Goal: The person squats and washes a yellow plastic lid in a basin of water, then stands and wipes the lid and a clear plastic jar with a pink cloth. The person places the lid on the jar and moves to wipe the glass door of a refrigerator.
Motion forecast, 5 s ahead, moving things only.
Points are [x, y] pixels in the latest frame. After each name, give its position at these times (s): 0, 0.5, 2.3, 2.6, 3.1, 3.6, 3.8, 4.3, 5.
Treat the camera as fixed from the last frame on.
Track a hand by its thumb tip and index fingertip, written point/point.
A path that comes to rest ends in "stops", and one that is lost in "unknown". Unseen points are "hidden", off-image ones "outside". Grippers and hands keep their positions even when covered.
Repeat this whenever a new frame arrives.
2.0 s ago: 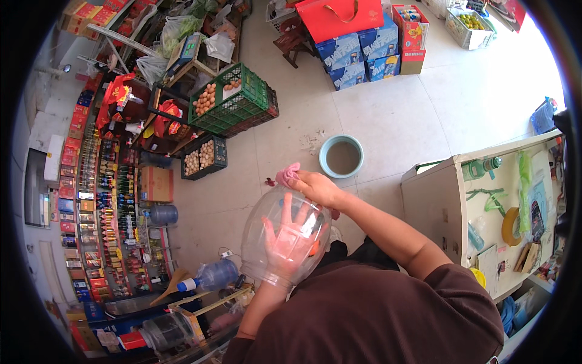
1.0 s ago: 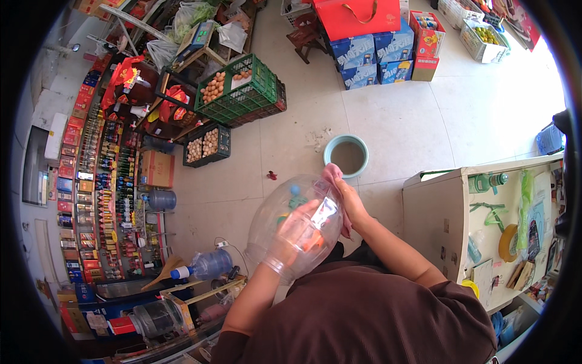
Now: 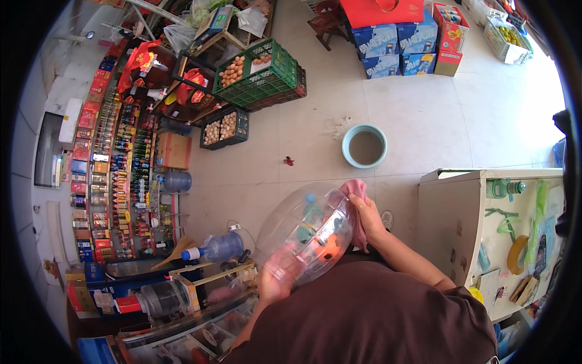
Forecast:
clear plastic jar with toy balls: [305, 234] [289, 219] [316, 213] [317, 209] [311, 207] [318, 199] [306, 214] [321, 210] [334, 191]
pink cloth: [356, 198] [329, 172] [335, 156] [354, 154] [357, 152] [350, 144] [315, 168] [382, 207] [406, 242]
left hand: [266, 255]/[285, 242] [291, 246]/[287, 246] [309, 255]/[302, 254] [298, 263]/[288, 259] [295, 259]/[284, 255] [326, 252]/[312, 248] [322, 249]/[309, 243] [295, 244]/[294, 247] [297, 223]/[294, 226]
right hand: [351, 195]/[343, 199] [313, 215]/[314, 204] [337, 162]/[330, 167] [366, 146]/[343, 158] [350, 177]/[345, 161] [337, 153]/[338, 160] [299, 204]/[303, 186] [371, 180]/[378, 191] [397, 244]/[404, 253]

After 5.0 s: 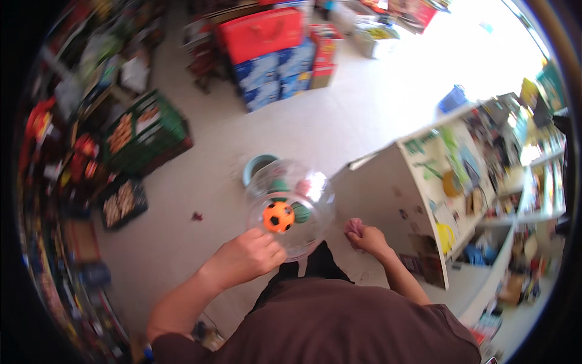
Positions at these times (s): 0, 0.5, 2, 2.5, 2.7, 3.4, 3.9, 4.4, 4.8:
clear plastic jar with toy balls: [289, 206] [291, 224] [450, 176] [454, 189] [451, 183] [454, 187] [451, 189] [451, 189] [450, 184]
yellow plastic lid: [446, 237] [446, 237] [495, 173] [478, 170] [474, 170] [471, 170] [464, 170] [464, 168] [466, 164]
pink cloth: [355, 228] [415, 263] [509, 212] [495, 206] [492, 204] [488, 208] [477, 217] [477, 216] [455, 210]
left hand: [268, 254]/[268, 258] [275, 253]/[273, 246] [433, 201]/[437, 192] [434, 198]/[461, 168] [437, 201]/[450, 142] [437, 199]/[455, 142] stops
right hand: [349, 234]/[358, 239] [424, 255]/[421, 256] [520, 184]/[518, 178] [504, 175]/[500, 171] [500, 174]/[496, 170] [490, 183]/[492, 156] [472, 198]/[482, 165] [474, 193]/[482, 162] [463, 191]/[481, 175]

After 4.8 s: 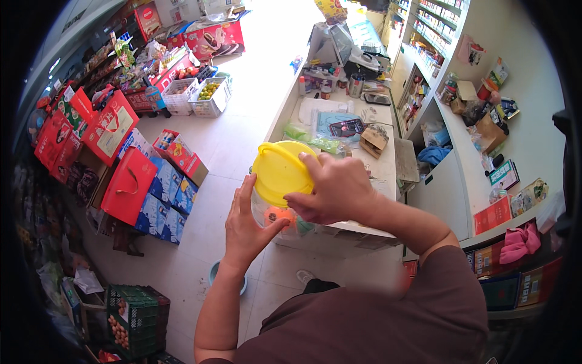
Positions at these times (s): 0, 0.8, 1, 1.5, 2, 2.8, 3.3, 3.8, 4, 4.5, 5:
clear plastic jar with toy balls: [284, 207] [285, 207] [282, 210] [290, 207] [296, 201] [296, 198] [297, 189] [269, 215] [217, 253] [235, 362] outside
yellow plastic lid: [285, 173] [285, 179] [282, 184] [291, 177] [299, 168] [297, 166] [301, 156] [270, 185] [188, 244] outside outside
pink cloth: [307, 221] [321, 214] [315, 223] [325, 215] [343, 207] [337, 213] [328, 220] [342, 223] [336, 235] [252, 273] [205, 323]
left hand: [288, 223]/[252, 177] [283, 228]/[244, 179] [281, 232]/[246, 182] [292, 222]/[251, 173] [303, 215]/[260, 175] [299, 218]/[261, 181] [286, 205]/[263, 178] [263, 167]/[258, 151] [162, 239]/[149, 217] outside outside
right hand: [296, 203]/[308, 162] [303, 210]/[303, 157] [300, 219]/[303, 164] [302, 212]/[309, 157] [325, 195]/[312, 146] [313, 197]/[307, 153] [304, 185]/[318, 147] [346, 194]/[342, 169] [323, 209]/[314, 200] [235, 271]/[229, 268] [262, 284]/[262, 279]

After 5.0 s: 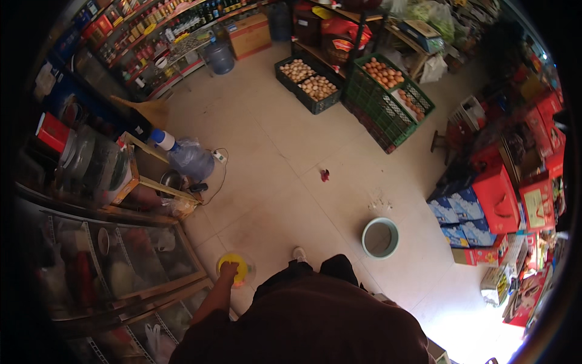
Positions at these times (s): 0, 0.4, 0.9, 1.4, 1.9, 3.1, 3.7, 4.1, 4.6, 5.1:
clear plastic jar with toy balls: [239, 271] [243, 254] [219, 160] [191, 114] [164, 90] [141, 75] [151, 91] [153, 101] stops
yellow plastic lid: [232, 268] [231, 254] [208, 164] [181, 112] [156, 87] [136, 74] [147, 90] [149, 100] stops
pink cloth: [397, 252] [379, 186] [356, 129] [306, 107] [265, 81] [202, 71] [197, 72] [196, 76] [197, 78] [192, 79]
left hand: [237, 262]/[235, 264] [229, 252]/[230, 254] [207, 171]/[209, 174] [181, 115]/[183, 118] [154, 91]/[157, 94] [136, 77]/[137, 78] [147, 92]/[148, 93] [151, 101]/[150, 104] stops
right hand: [376, 303]/[377, 301] [376, 254]/[379, 254] [353, 122]/[356, 122] [302, 105]/[305, 107] [259, 80]/[264, 82] [201, 70]/[205, 71] [194, 69]/[199, 70] [194, 72]/[198, 73] [196, 74]/[199, 76] [191, 76]/[195, 77]

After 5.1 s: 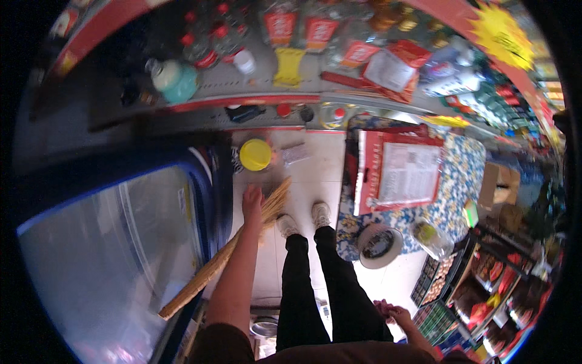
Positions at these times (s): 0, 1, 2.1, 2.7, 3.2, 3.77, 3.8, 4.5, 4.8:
pink cloth: [383, 310] [354, 336] [414, 356] outside outside outside outside outside outside
left hand: [261, 192]/[253, 185] [328, 308]/[330, 301] [407, 357]/[405, 351] outside outside outside outside outside outside
right hand: [387, 313]/[388, 311] [351, 343]/[354, 336] outside/[415, 362] outside outside outside outside outside outside

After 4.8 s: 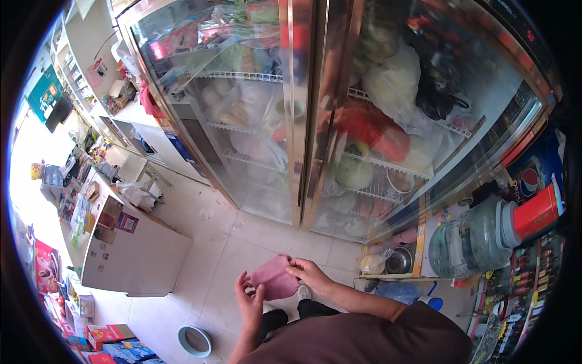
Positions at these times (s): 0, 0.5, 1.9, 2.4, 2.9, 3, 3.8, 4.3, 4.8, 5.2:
pink cloth: [275, 278] [271, 260] [507, 169] [470, 184] [426, 230] [388, 256] [285, 289] [307, 291] [410, 254] [472, 178]
left hand: [263, 286]/[246, 272] [265, 251]/[268, 254] [268, 268]/[273, 264] [278, 272]/[282, 268] [294, 275]/[296, 271] [287, 277]/[290, 272] [280, 284]/[283, 274] [297, 283]/[305, 278] [373, 260]/[373, 263] [320, 162]/[318, 144]
right hand: [285, 269]/[283, 270] [293, 253]/[290, 240] [505, 176]/[519, 168] [467, 185]/[475, 180] [426, 228]/[432, 220] [389, 252]/[397, 244] [283, 286]/[282, 280] [306, 289]/[309, 280] [424, 240]/[419, 234] [462, 190]/[474, 176]

